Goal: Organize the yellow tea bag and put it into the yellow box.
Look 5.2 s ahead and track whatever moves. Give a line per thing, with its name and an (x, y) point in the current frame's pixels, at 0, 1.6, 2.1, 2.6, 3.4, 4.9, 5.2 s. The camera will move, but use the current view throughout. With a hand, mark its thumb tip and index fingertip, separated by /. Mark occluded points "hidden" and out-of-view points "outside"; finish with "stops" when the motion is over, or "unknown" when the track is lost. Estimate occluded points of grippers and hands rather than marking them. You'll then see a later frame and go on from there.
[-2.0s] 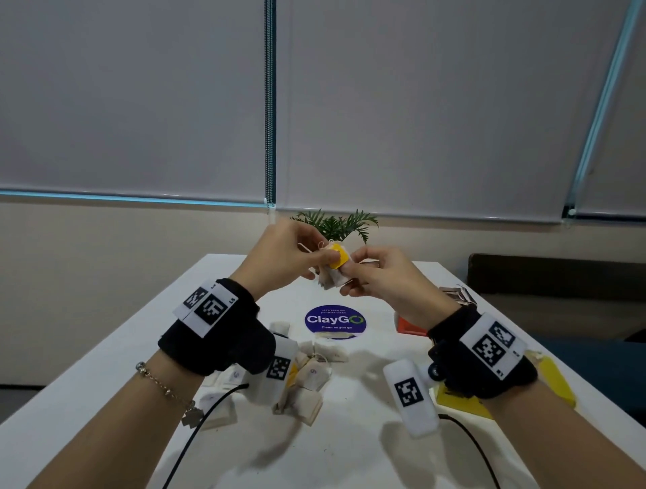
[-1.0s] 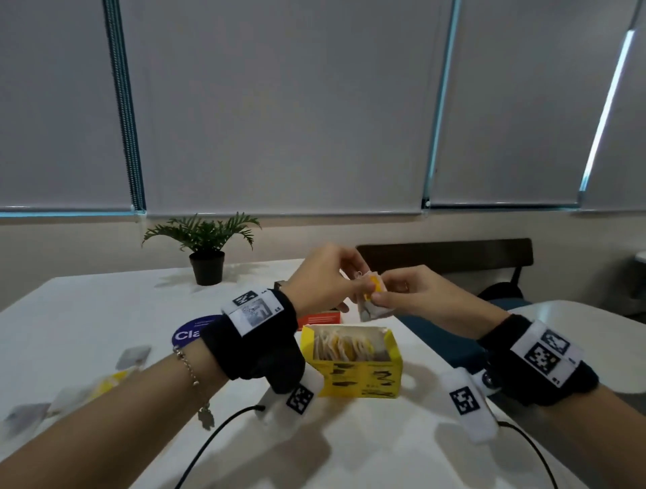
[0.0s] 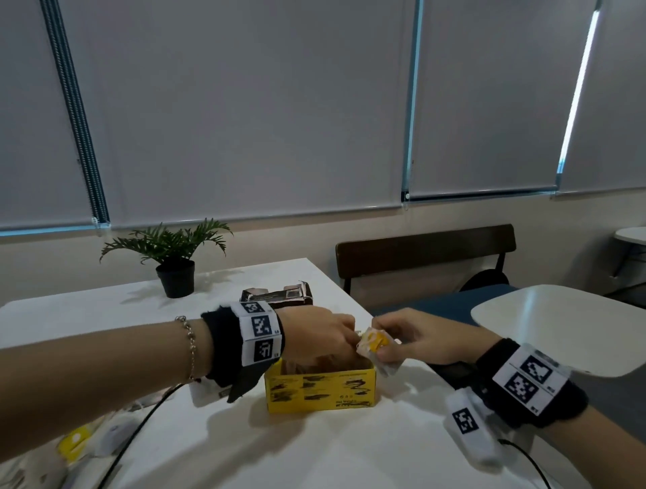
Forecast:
bunch of yellow-tagged tea bags: (378, 349) (345, 340) (344, 348) hidden hidden hidden hidden
right hand: (370, 350)/(372, 348) (343, 346)/(346, 338) (343, 349)/(346, 341) (343, 347)/(335, 341) (359, 339)/(355, 343) (358, 359)/(352, 362) (357, 352)/(354, 353)

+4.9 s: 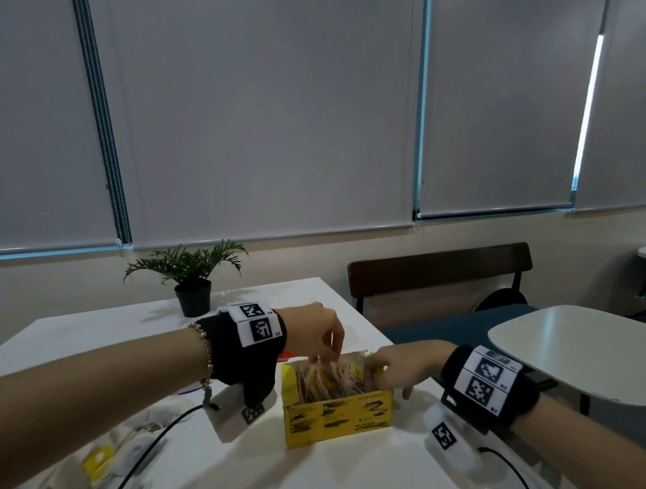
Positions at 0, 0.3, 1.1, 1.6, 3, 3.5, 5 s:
bunch of yellow-tagged tea bags: hidden hidden hidden hidden (132, 394) (149, 354) (127, 344)
pile of loose tea bags: (106, 454) (106, 454) (106, 454) (95, 467) (133, 488) stops
left hand: (335, 355)/(335, 358) (327, 382)/(345, 381) (65, 445)/(107, 393) outside/(80, 431) (138, 369)/(155, 363) (138, 346)/(149, 351) (120, 322)/(115, 310)
right hand: (372, 385)/(366, 387) (370, 377)/(367, 379) (207, 407)/(211, 391) outside/(134, 396) (177, 448)/(179, 436) (156, 351)/(142, 338) (140, 332)/(141, 334)

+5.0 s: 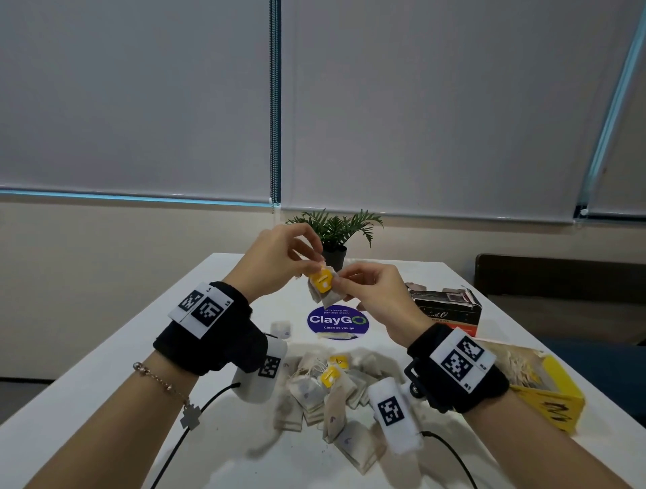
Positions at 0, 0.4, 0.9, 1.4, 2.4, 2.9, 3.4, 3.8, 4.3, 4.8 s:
bunch of yellow-tagged tea bags: (325, 285) (320, 287) (323, 287) (312, 289) (323, 312) (325, 294) (320, 295) (309, 291) (308, 303) (310, 307)
left hand: (320, 266)/(320, 255) (313, 265)/(318, 265) (315, 262)/(321, 270) (314, 271)/(309, 271) (326, 295)/(330, 295) (327, 273)/(329, 261) (323, 277)/(318, 275) (311, 273)/(309, 268) (313, 285)/(311, 282) (315, 290)/(312, 288)
right hand: (334, 278)/(335, 280) (328, 279)/(329, 283) (329, 278)/(333, 282) (335, 353)/(327, 342) (336, 295)/(342, 302) (331, 277)/(323, 285) (323, 291)/(332, 284) (340, 380)/(334, 383) (338, 386)/(327, 385) (340, 413)/(330, 399)

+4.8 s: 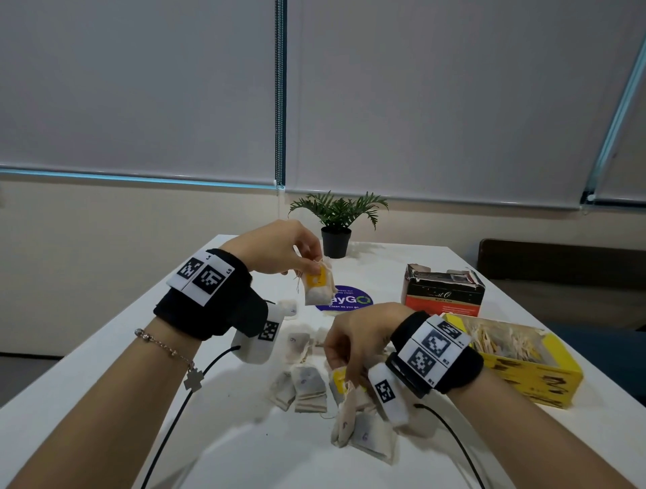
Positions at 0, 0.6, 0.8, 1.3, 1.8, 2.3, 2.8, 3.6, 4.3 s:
bunch of yellow-tagged tea bags: (318, 283) (332, 293) (333, 288) (318, 273) (314, 290) (338, 292) (341, 269) (514, 288) (510, 345)
yellow-tagged tea bag: hidden (363, 389) (363, 389) (363, 391) (357, 355) hidden hidden hidden hidden
left hand: (323, 267)/(321, 265) (337, 278)/(335, 272) (339, 275)/(333, 269) (321, 255)/(323, 246) (320, 273)/(321, 271) (341, 274)/(340, 272) (343, 251)/(339, 246) (501, 267)/(505, 271) (503, 325)/(501, 323)
right hand: (346, 384)/(337, 370) (340, 278)/(341, 275) (341, 270)/(342, 268) (362, 380)/(345, 366) (356, 348)/(353, 337) (351, 276)/(353, 258) (346, 257)/(342, 257) (520, 275)/(503, 283) (505, 326)/(522, 333)

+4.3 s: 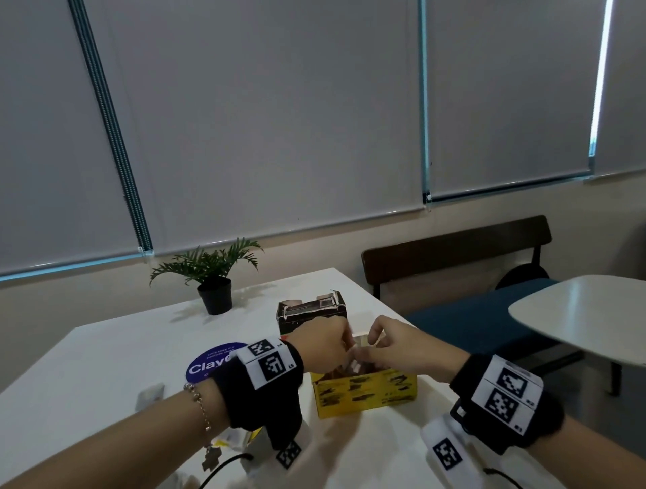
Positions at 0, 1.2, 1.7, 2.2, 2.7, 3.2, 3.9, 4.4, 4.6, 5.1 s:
bunch of yellow-tagged tea bags: (355, 361) hidden (335, 368) (335, 368) (335, 368) hidden hidden hidden hidden hidden
yellow-tagged tea bag: hidden hidden hidden hidden hidden (160, 444) (160, 443) (147, 394) (157, 375) (173, 330)
yellow-tagged tea bag: hidden hidden hidden hidden hidden (221, 443) (227, 440) (207, 421) (200, 386) (211, 316)
left hand: (349, 343)/(350, 340) (336, 368)/(322, 364) (319, 372)/(317, 368) (298, 366)/(310, 383) (292, 341)/(310, 350) (125, 398)/(148, 378) (146, 433)/(155, 426) (160, 383)/(161, 383) (167, 363)/(166, 360) (166, 324)/(160, 335)
right hand: (347, 345)/(367, 344) (334, 396)/(345, 395) (351, 404)/(344, 400) (356, 404)/(343, 403) (363, 399)/(360, 412) (274, 396)/(265, 391) (230, 448)/(243, 416) (215, 421)/(222, 407) (213, 378)/(220, 376) (232, 321)/(228, 308)

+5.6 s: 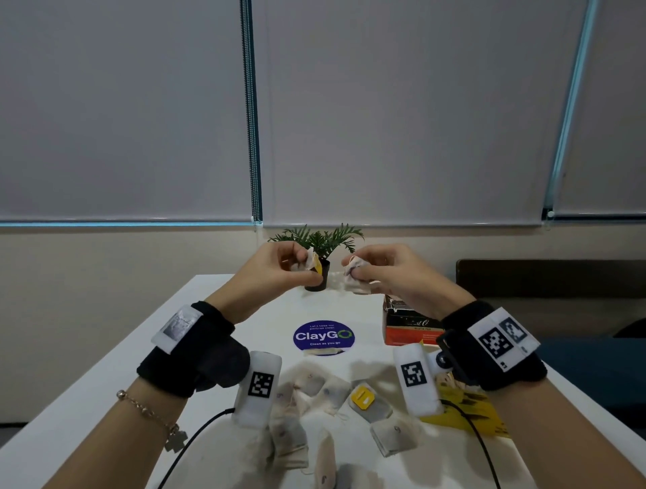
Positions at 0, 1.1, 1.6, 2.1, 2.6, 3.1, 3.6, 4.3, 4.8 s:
yellow-tagged tea bag: (311, 265) (323, 278) (326, 270) (326, 275) (326, 287) (304, 277) (305, 286) (315, 303) (327, 309)
yellow-tagged tea bag: (356, 274) (345, 270) (331, 272) (329, 277) (327, 288) (304, 278) (304, 287) (315, 305) (327, 311)
yellow-tagged tea bag: (367, 401) (367, 401) (367, 401) (367, 401) (367, 401) (366, 403) (371, 402) (340, 295) (341, 287)
left hand: (324, 279)/(303, 267) (323, 261)/(316, 266) (322, 255)/(322, 263) (320, 257)/(325, 264) (330, 273)/(325, 277) (310, 262)/(303, 263) (315, 271)/(311, 269) (325, 290)/(321, 287) (336, 298)/(328, 291)
right hand: (354, 276)/(343, 269) (338, 259)/(348, 264) (333, 261)/(325, 256) (329, 268)/(337, 258) (331, 271)/(338, 264) (367, 401)/(354, 389) (369, 399)/(365, 383) (341, 278)/(346, 279) (342, 271)/(344, 272)

